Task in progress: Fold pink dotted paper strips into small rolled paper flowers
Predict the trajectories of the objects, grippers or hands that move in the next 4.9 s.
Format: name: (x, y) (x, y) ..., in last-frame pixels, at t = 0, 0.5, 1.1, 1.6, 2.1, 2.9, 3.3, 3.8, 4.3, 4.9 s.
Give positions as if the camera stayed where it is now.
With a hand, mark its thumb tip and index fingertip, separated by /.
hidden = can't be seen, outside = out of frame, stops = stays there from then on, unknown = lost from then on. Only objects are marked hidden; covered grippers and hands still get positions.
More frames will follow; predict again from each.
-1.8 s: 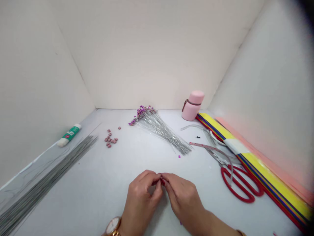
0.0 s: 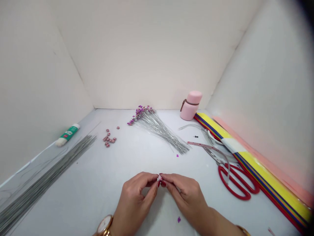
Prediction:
left hand: (157, 183)/(162, 181) (155, 183)/(157, 191) (155, 181)/(162, 181) (157, 182)/(161, 180) (155, 178)/(162, 178) (158, 180)/(164, 178) (159, 181)/(163, 180) (159, 182)/(165, 184) (156, 180)/(162, 179) (157, 183)/(162, 184)
right hand: (168, 182)/(158, 178) (167, 184)/(157, 182) (166, 181)/(156, 178) (167, 180)/(160, 179) (166, 178)/(157, 176) (164, 177)/(159, 178) (163, 176)/(161, 185) (163, 175)/(161, 188) (163, 179)/(158, 180) (164, 181)/(155, 178)

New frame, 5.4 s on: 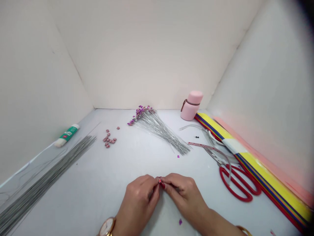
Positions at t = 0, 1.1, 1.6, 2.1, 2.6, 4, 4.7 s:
small folded pink paper flower: (160, 180) (162, 182) (161, 180) (162, 181) (162, 180) (160, 186) (164, 191)
left hand: (158, 185)/(162, 190) (157, 184)/(165, 183) (157, 184)/(163, 180) (156, 183)/(161, 176) (157, 186)/(163, 186) (156, 186)/(159, 191) (157, 184)/(165, 181)
right hand: (165, 184)/(156, 184) (166, 184)/(157, 180) (166, 182)/(157, 181) (165, 182)/(158, 181) (167, 183)/(158, 180) (166, 186)/(159, 189) (163, 178)/(162, 188)

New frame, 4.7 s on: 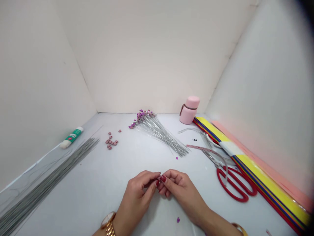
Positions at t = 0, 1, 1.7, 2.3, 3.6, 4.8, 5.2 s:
small folded pink paper flower: (159, 178) (114, 152) stops
pink dotted paper strip: hidden hidden hidden (214, 155) (142, 169) (157, 184) (159, 179)
pink dotted paper strip: (213, 152) (213, 152) (213, 152) (220, 156) (182, 178) (215, 153) (215, 153)
left hand: (156, 182)/(164, 179) (134, 161)/(132, 147) (145, 174)/(147, 168) (147, 172)/(151, 168) (142, 165)/(143, 172) (159, 178)/(160, 192) (152, 180)/(153, 169)
right hand: (161, 176)/(160, 185) (163, 179)/(158, 181) (204, 148)/(200, 143) (210, 146)/(204, 144) (174, 161)/(177, 172) (173, 175)/(166, 172) (174, 169)/(169, 170)

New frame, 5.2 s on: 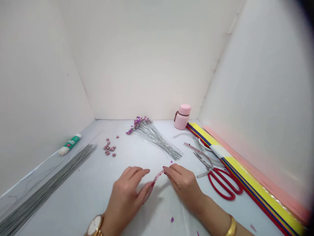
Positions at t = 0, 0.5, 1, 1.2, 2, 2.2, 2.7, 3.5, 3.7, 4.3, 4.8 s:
pink dotted paper strip: (155, 180) (152, 173) (156, 182) (156, 182) (152, 178) (151, 179) (153, 181) (156, 183) (158, 187) (159, 183) (160, 171)
left hand: (148, 181)/(149, 171) (140, 183)/(151, 173) (150, 183)/(155, 185) (150, 183)/(154, 184) (154, 178)/(154, 187) (150, 175)/(151, 181) (145, 171)/(146, 178) (154, 180)/(153, 187) (155, 184)/(155, 193) (158, 189)/(159, 202) (157, 191)/(160, 204)
right hand: (168, 171)/(164, 172) (163, 174)/(158, 173) (158, 176)/(159, 178) (157, 178)/(158, 179) (160, 177)/(160, 177) (160, 185)/(151, 180) (164, 177)/(165, 188) (154, 181)/(157, 183) (156, 184)/(156, 183) (159, 175)/(160, 189) (161, 171)/(160, 183)

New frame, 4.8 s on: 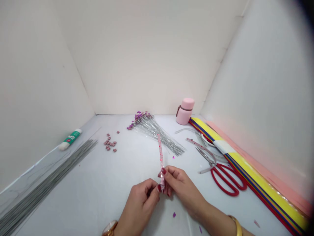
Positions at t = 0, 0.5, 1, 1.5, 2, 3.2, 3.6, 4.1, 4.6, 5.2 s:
left hand: (159, 187)/(161, 201) (161, 186)/(165, 191) (158, 184)/(162, 193) (163, 184)/(163, 192) (157, 184)/(162, 186) (159, 181)/(161, 193) stops
right hand: (163, 168)/(162, 180) (161, 173)/(163, 185) (159, 175)/(163, 185) (160, 175)/(163, 186) (161, 173)/(164, 186) (161, 176)/(163, 186) (161, 179)/(162, 190) (161, 176)/(163, 186) (160, 177)/(161, 185) (161, 174)/(162, 184)

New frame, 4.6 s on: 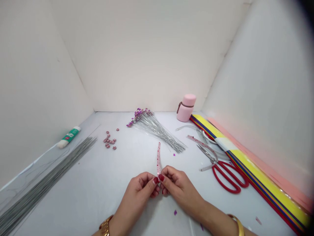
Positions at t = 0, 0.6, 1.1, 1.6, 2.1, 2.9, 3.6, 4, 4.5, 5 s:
pink dotted paper strip: (159, 167) (161, 166) (155, 166) (156, 168) (151, 174) (156, 184) (156, 183) (156, 185) (157, 182) (160, 184)
left hand: (160, 177)/(161, 189) (159, 179)/(161, 189) (159, 176)/(160, 187) (158, 179)/(157, 187) (157, 178)/(159, 181) (154, 175)/(155, 176) (154, 176)/(156, 177) (156, 177)/(157, 176) (154, 179)/(158, 178) (153, 184)/(162, 182)
right hand: (161, 176)/(162, 184) (162, 172)/(163, 182) (163, 177)/(156, 176) (160, 180)/(156, 184) (159, 180)/(159, 188) (156, 183)/(157, 193) (155, 183)/(158, 193) (155, 184)/(157, 193) (157, 181)/(157, 191) (158, 178)/(159, 188)

